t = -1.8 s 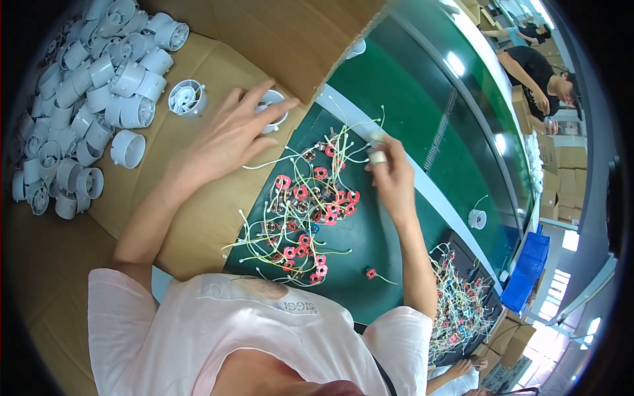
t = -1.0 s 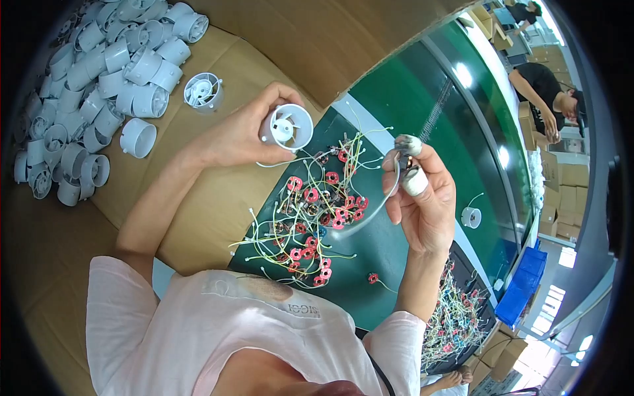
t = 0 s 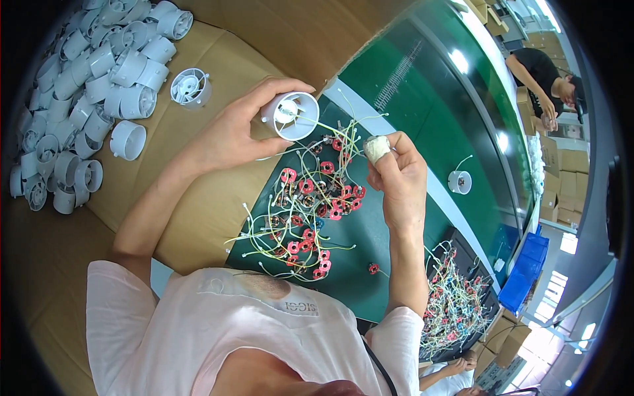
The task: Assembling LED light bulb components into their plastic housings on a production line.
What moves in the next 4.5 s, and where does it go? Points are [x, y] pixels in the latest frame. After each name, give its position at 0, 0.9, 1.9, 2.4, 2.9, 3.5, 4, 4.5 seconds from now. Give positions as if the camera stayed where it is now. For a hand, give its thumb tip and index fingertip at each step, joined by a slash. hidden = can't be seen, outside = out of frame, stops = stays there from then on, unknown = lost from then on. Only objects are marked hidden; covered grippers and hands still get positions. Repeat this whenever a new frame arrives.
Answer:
white plastic housing: [292, 115] [316, 129] [319, 140] [323, 136] [441, 141] [434, 127] stops
white plastic housing: [190, 88] [190, 88] [190, 88] [190, 88] [190, 88] [240, 75] [247, 89] [262, 105]
small wired circuit component: [372, 145] [335, 133] [327, 142] [324, 137] [385, 129] [436, 127] stops
small wired circuit component: hidden hidden hidden hidden hidden hidden [336, 172] [422, 172]
left hand: [286, 145]/[307, 89] [306, 148]/[337, 110] [314, 162]/[343, 111] [318, 160]/[337, 109] [218, 92]/[224, 53] [245, 100]/[257, 60] [244, 115]/[262, 64] [259, 138]/[280, 69]
right hand: [372, 149]/[373, 150] [334, 141]/[341, 131] [337, 150]/[333, 125] [343, 146]/[343, 123] [444, 151]/[447, 143] [322, 153]/[311, 136] [335, 182]/[337, 163] [421, 188]/[425, 146]

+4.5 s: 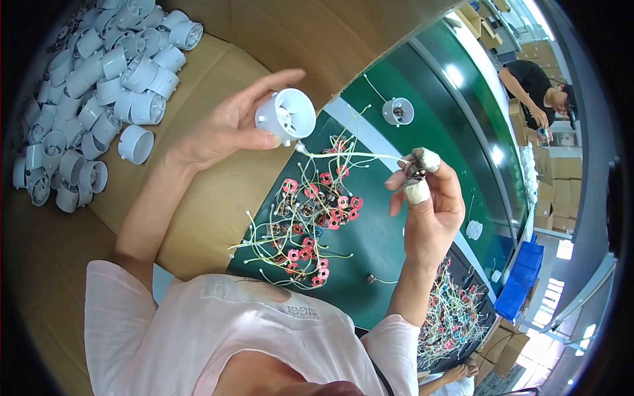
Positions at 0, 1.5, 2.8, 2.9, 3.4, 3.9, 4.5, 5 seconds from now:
white plastic housing: [286, 115] [309, 113] [331, 141] [327, 141] [329, 142] [331, 153] [337, 141] [335, 139]
small wired circuit component: [414, 171] [402, 135] [378, 147] [383, 153] [376, 168] [346, 167] [350, 151] [339, 142]
left hand: [281, 142]/[297, 86] [296, 142]/[310, 92] [313, 153]/[329, 118] [314, 152]/[324, 112] [309, 152]/[329, 118] [316, 169]/[347, 142] [319, 162]/[347, 118] [325, 159]/[345, 114]
right hand: [413, 184]/[416, 150] [411, 130]/[396, 132] [384, 136]/[374, 151] [390, 138]/[379, 153] [391, 159]/[373, 169] [334, 172]/[344, 155] [353, 159]/[356, 137] [351, 152]/[350, 129]

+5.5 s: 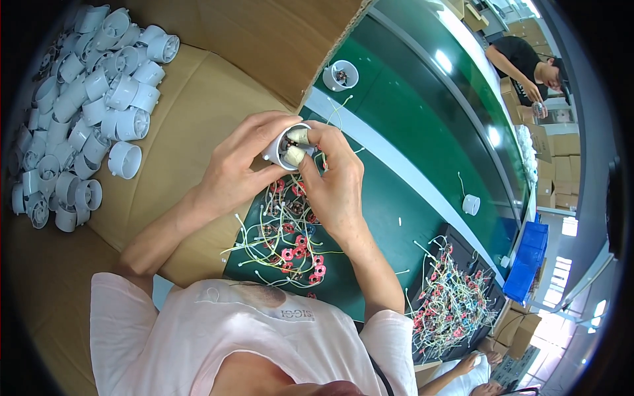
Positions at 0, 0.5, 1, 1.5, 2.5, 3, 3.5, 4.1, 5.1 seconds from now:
white plastic housing: [289, 147] [397, 124] [389, 115] [389, 115] [389, 115] hidden hidden hidden hidden
white plastic housing: hidden hidden hidden [242, 151] [242, 155] [242, 152] [250, 165] [252, 158] [263, 147]
small wired circuit component: [290, 146] [348, 126] [391, 115] [391, 115] [391, 115] hidden hidden hidden hidden
small wired circuit component: hidden hidden hidden [334, 188] [313, 206] [340, 209] [329, 186] [315, 165] [297, 179]
left hand: [288, 161]/[296, 119] [195, 72]/[183, 45] [163, 96]/[165, 77] [230, 161]/[248, 126] [239, 174]/[256, 133] [240, 179]/[266, 121] [263, 198]/[281, 136] [271, 179]/[267, 120] [275, 166]/[270, 117]
right hand: [302, 155]/[305, 135] [404, 133]/[408, 126] [313, 181]/[299, 168] [352, 199]/[337, 173] [330, 214]/[322, 189] [383, 220]/[362, 183] [386, 180]/[349, 160] [362, 160]/[336, 159] [333, 180]/[314, 181]

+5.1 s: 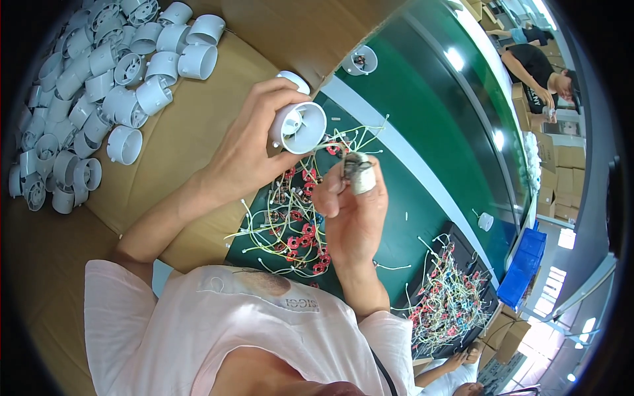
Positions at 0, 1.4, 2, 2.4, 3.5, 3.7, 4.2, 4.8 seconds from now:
white plastic housing: [299, 127] [330, 159] [337, 161] [342, 155] [413, 104] stops
white plastic housing: [292, 81] [292, 81] [292, 81] [292, 81] [296, 106] [296, 118] [292, 120] [291, 134]
small wired circuit component: [353, 167] [348, 171] [342, 162] [342, 154] [413, 104] stops
small wired circuit component: hidden hidden hidden hidden [353, 158] [345, 154] [420, 165] [408, 159]
left hand: [303, 150]/[305, 95] [319, 178]/[347, 127] [326, 176]/[346, 128] [327, 169]/[348, 127] [286, 124]/[311, 89] [281, 131]/[309, 94] [298, 142]/[305, 91] [284, 163]/[307, 107]
right hand: [375, 171]/[351, 170] [350, 174]/[354, 153] [346, 167]/[352, 148] [337, 166]/[346, 144] [360, 166]/[356, 148] [352, 167]/[350, 146] [434, 177]/[427, 154] [438, 168]/[402, 133]

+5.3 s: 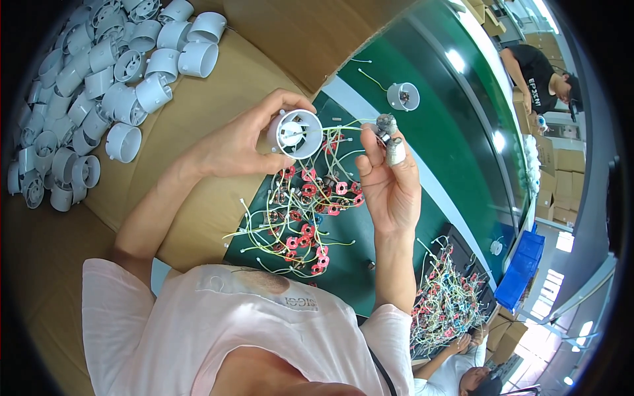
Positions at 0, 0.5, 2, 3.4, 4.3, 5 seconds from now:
white plastic housing: [296, 134] [306, 128] [328, 156] [415, 110] stops
white plastic housing: [207, 28] [207, 28] [207, 28] [262, 67] [296, 119] [294, 151]
white plastic housing: [198, 58] [198, 58] [198, 58] [192, 72] [209, 58] [209, 58]
small wired circuit component: [386, 139] [376, 142] [337, 158] [415, 111] [415, 111] hidden
small wired circuit component: hidden hidden hidden [344, 130] [401, 192] [383, 201]
left hand: [286, 163]/[311, 110] [300, 157]/[320, 102] [324, 175]/[348, 131] [243, 87]/[273, 58] [298, 147]/[311, 100] [288, 201]/[316, 142]
right hand: [403, 149]/[387, 119] [381, 149]/[376, 121] [350, 164]/[352, 145] [349, 138]/[350, 124] [398, 202]/[402, 171] [376, 208]/[385, 181]

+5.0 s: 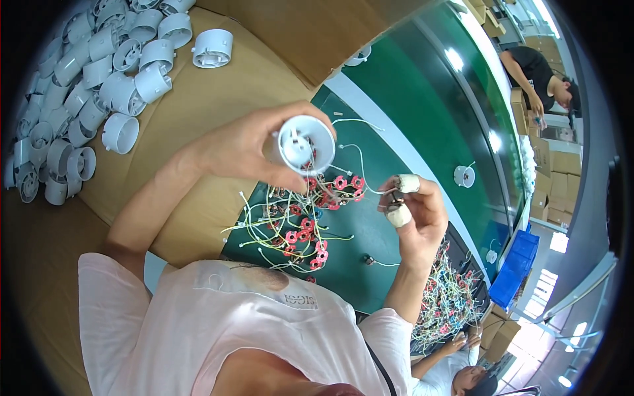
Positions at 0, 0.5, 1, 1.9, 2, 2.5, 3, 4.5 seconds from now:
white plastic housing: [302, 145] [305, 159] [289, 128] [299, 141] [301, 132] [321, 122] [336, 140] [429, 143]
small wired circuit component: [395, 198] [432, 192] [387, 200] [343, 150] [341, 129] [359, 130] [347, 143] hidden
left hand: [299, 195]/[328, 135] [298, 191]/[331, 141] [289, 173]/[313, 103] [290, 172]/[323, 115] [299, 163]/[323, 95] [322, 154]/[338, 88] [331, 159]/[364, 107] [223, 53]/[225, 27]
right hand: [389, 205]/[397, 177] [432, 206]/[429, 168] [387, 213]/[396, 189] [347, 161]/[325, 135] [346, 146]/[331, 116] [360, 145]/[365, 116] [356, 157]/[357, 127] [392, 160]/[397, 144]

